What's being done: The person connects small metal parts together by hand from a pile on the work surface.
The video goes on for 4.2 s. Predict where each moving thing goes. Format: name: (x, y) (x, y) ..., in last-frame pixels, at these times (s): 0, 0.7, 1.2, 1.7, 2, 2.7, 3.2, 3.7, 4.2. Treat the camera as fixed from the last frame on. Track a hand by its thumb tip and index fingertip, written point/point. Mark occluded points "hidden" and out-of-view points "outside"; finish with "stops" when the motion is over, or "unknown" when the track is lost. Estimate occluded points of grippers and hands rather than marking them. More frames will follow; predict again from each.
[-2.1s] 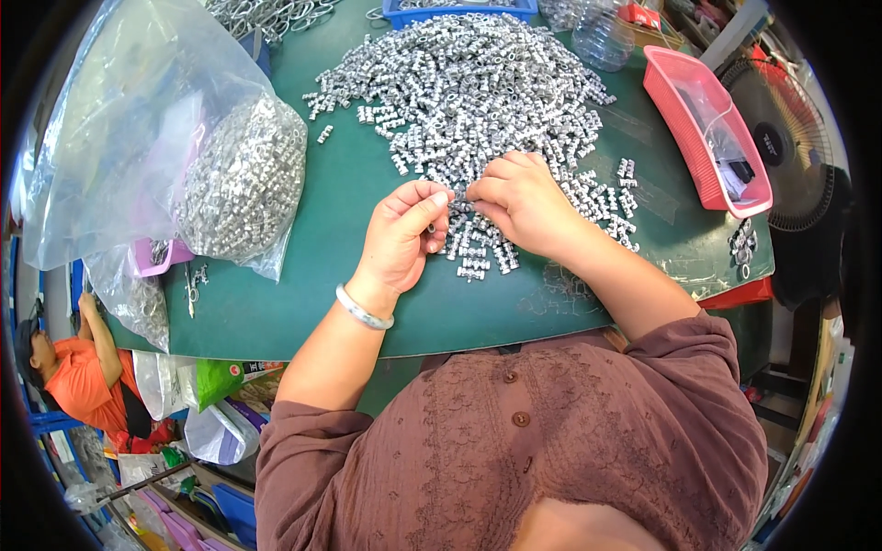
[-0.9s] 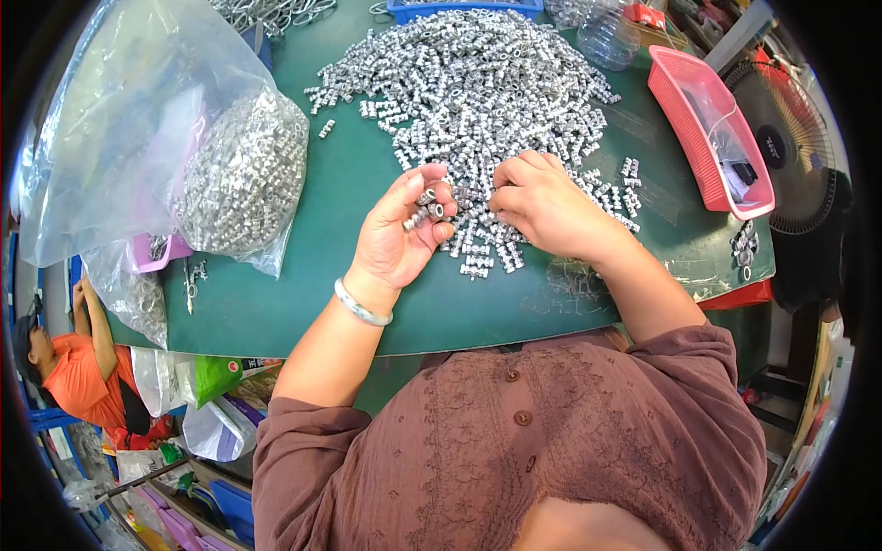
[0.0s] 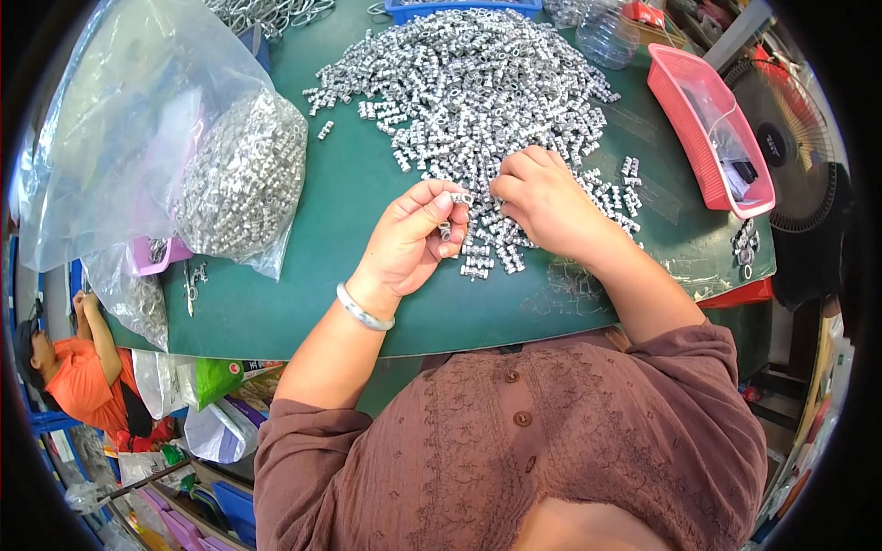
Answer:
handful of small metal parts: (445, 230) (457, 245) (447, 229) (424, 216) (443, 233) (439, 226) (436, 226) (447, 234) (443, 233)
small ribbed metal part: hidden (481, 201) (460, 198) hidden hidden hidden hidden hidden hidden
left hand: (446, 197)/(458, 194) (466, 208)/(475, 208) (446, 201)/(460, 199) (425, 193)/(434, 180) (452, 197)/(463, 195) (440, 193)/(462, 187) (436, 191)/(458, 182) (447, 191)/(464, 200) (446, 197)/(460, 194)
right hand: (511, 207)/(502, 192) (494, 192)/(489, 188) (500, 196)/(487, 183) (496, 201)/(495, 190) (495, 197)/(486, 181) (493, 211)/(496, 203) (495, 205)/(495, 199) (495, 206)/(497, 195) (487, 204)/(476, 188)

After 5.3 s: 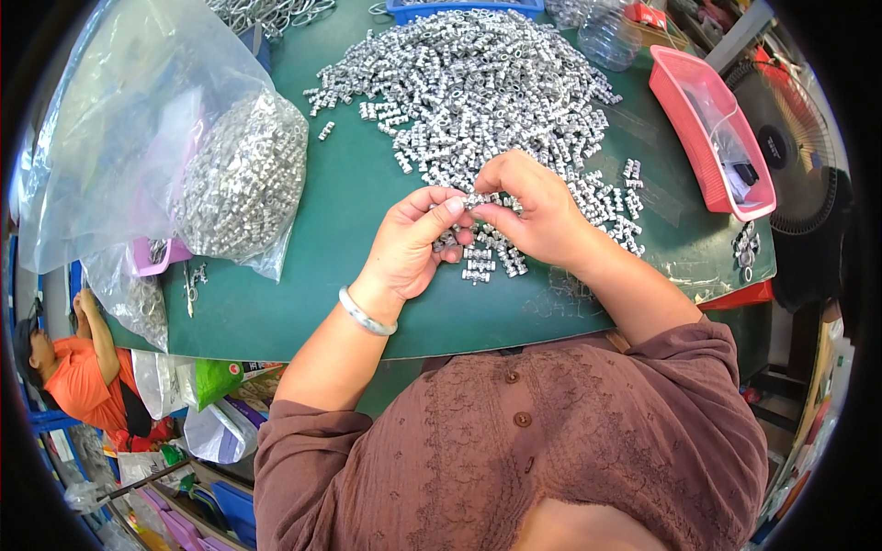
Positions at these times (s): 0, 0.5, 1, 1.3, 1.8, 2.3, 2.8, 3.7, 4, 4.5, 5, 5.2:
handful of small metal parts: (446, 238) (441, 232) (425, 221) (422, 221) (443, 237) (438, 233) (446, 235) (431, 221) (443, 232) (445, 235) (430, 219) (420, 216)
small ribbed metal part: (477, 201) (472, 199) (436, 202) hidden hidden hidden hidden hidden hidden hidden hidden hidden
small ribbed metal part: hidden hidden hidden hidden hidden hidden hidden hidden (470, 195) (469, 202) (443, 193) hidden
left hand: (453, 202)/(462, 198) (456, 202)/(459, 195) (423, 188)/(435, 184) (415, 182)/(424, 180) (450, 195)/(455, 200) (442, 197)/(451, 192) (443, 192)/(460, 201) (424, 189)/(445, 183) (441, 191)/(452, 192) (449, 199)/(457, 191) (420, 192)/(436, 180) (400, 185)/(425, 166)
right hand: (482, 208)/(486, 187) (487, 206)/(481, 188) (486, 203)/(483, 191) (486, 205)/(482, 194) (485, 202)/(476, 186) (504, 201)/(501, 192) (496, 201)/(495, 188) (496, 200)/(496, 188) (491, 202)/(497, 194) (484, 208)/(488, 194) (484, 213)/(483, 201) (480, 216)/(481, 204)

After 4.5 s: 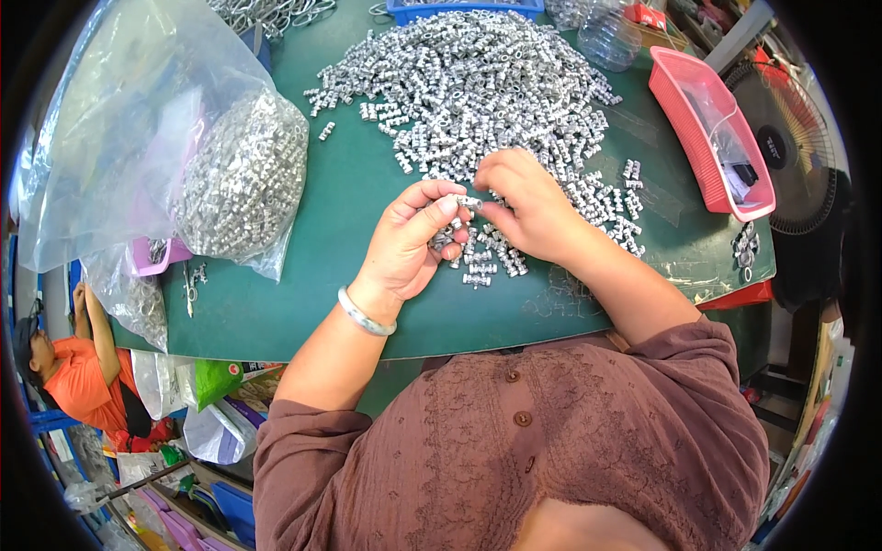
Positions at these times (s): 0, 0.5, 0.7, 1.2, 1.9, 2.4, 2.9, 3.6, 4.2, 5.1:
handful of small metal parts: (444, 236) (428, 220) (418, 217) (415, 216) (437, 230) (412, 219) (186, 199) hidden hidden hidden
small ribbed metal part: (467, 202) (441, 194) hidden hidden hidden hidden hidden hidden hidden hidden
left hand: (447, 200)/(455, 192) (418, 193)/(434, 181) (398, 186)/(423, 167) (412, 187)/(415, 171) (435, 189)/(447, 188) (404, 177)/(426, 181) (154, 147)/(174, 143) (106, 100)/(114, 96) (382, 194)/(383, 175) (395, 166)/(407, 167)
right hand: (482, 209)/(486, 194) (483, 214)/(482, 202) (478, 216)/(479, 205) (474, 218)/(476, 208) (478, 211)/(482, 198) (479, 209)/(474, 193) (436, 270)/(407, 237) (497, 230)/(491, 224) (473, 233)/(472, 228) (476, 233)/(476, 221)

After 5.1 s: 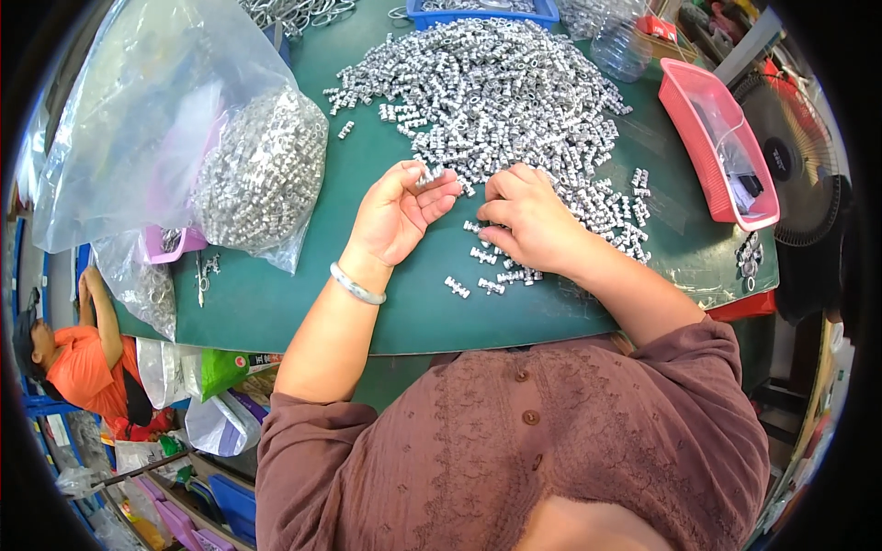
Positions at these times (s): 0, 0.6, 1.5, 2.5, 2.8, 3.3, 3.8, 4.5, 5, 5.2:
handful of small metal parts: (426, 180) (429, 195) (433, 219) (445, 229) (445, 223) (450, 232) (442, 223) (445, 227) (444, 231) (438, 211)
small ribbed metal part: hidden hidden hidden hidden hidden hidden hidden (480, 208) (473, 197) (452, 186)
left hand: (417, 165)/(427, 167) (461, 198)/(464, 202) (441, 183)/(456, 193) (456, 191)/(461, 203) (450, 189)/(459, 196) (461, 194)/(467, 199) (450, 187)/(461, 192) (448, 187)/(465, 201) (455, 195)/(466, 203) (434, 185)/(449, 185)
right hand: (491, 233)/(491, 222) (481, 221)/(480, 209) (499, 219)/(496, 203) (493, 239)/(497, 220) (493, 231)/(498, 219) (484, 216)/(486, 192) (495, 265)/(493, 242) (495, 215)/(498, 206) (499, 198)/(499, 185) (500, 195)/(497, 184)

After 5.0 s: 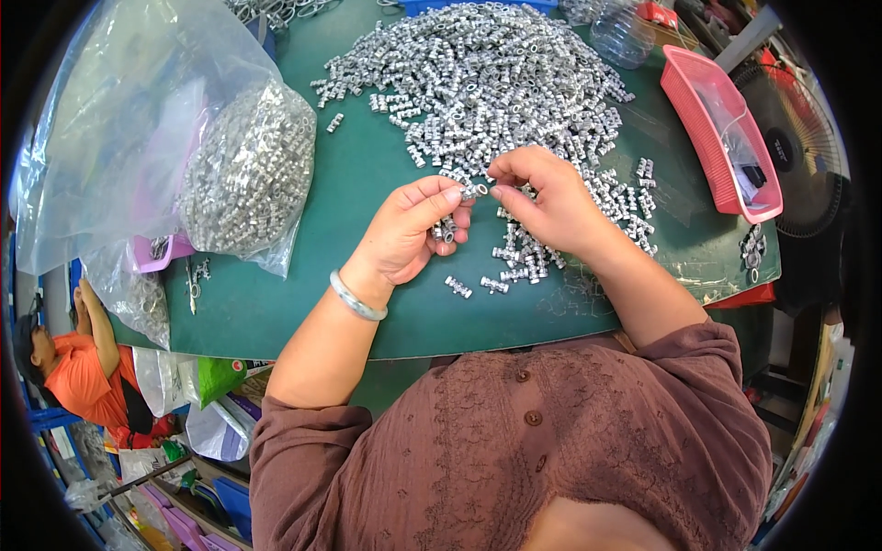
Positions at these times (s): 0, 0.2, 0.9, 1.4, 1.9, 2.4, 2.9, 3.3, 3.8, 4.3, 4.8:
handful of small metal parts: (442, 229) (436, 208) (411, 198) (424, 204) (395, 187) (425, 211) (427, 209) (410, 205) (426, 211) (421, 209) (447, 240)
small ribbed metal part: (473, 191) (450, 180) hidden hidden hidden hidden hidden hidden hidden hidden hidden
left hand: (453, 190)/(465, 198) (431, 180)/(447, 179) (409, 159)/(421, 153) (416, 164)/(432, 171) (374, 150)/(397, 154) (429, 169)/(438, 170) (427, 170)/(437, 166) (393, 154)/(415, 169) (425, 168)/(440, 173) (407, 159)/(431, 172) (460, 194)/(472, 210)
right hand: (500, 192)/(500, 178) (501, 189)/(497, 177) (469, 178)/(473, 175) (466, 198)/(463, 185) (472, 186)/(471, 182) (472, 191)/(472, 172) (472, 191)/(483, 184) (476, 193)/(480, 184) (488, 210)/(487, 186) (491, 206)/(490, 196) (484, 175)/(478, 171)

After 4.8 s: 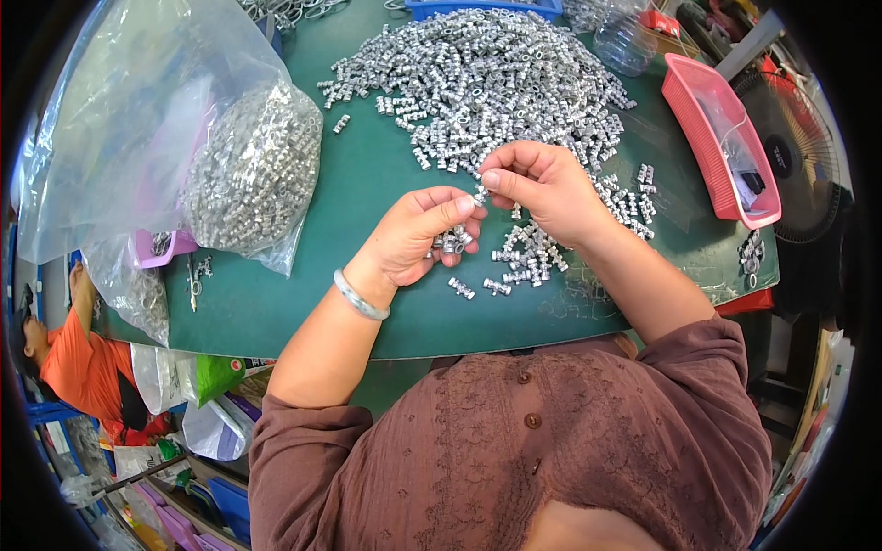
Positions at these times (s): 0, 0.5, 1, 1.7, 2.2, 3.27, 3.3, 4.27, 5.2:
handful of small metal parts: (451, 241) (450, 238) (427, 210) (445, 237) (432, 218) (436, 222) (434, 223) (448, 242) hidden
left hand: (465, 196)/(476, 212) (464, 197)/(475, 201) (415, 173)/(433, 178) (459, 192)/(469, 204) (429, 174)/(445, 180) (435, 186)/(452, 187) (433, 186)/(452, 185) (468, 199)/(474, 202) unknown
right hand: (489, 177)/(482, 174) (500, 187)/(479, 167) (501, 260)/(504, 248) (507, 233)/(500, 202) (504, 228)/(506, 211) (528, 226)/(526, 207) (528, 225)/(527, 207) (510, 202)/(507, 190) (529, 214)/(525, 201)

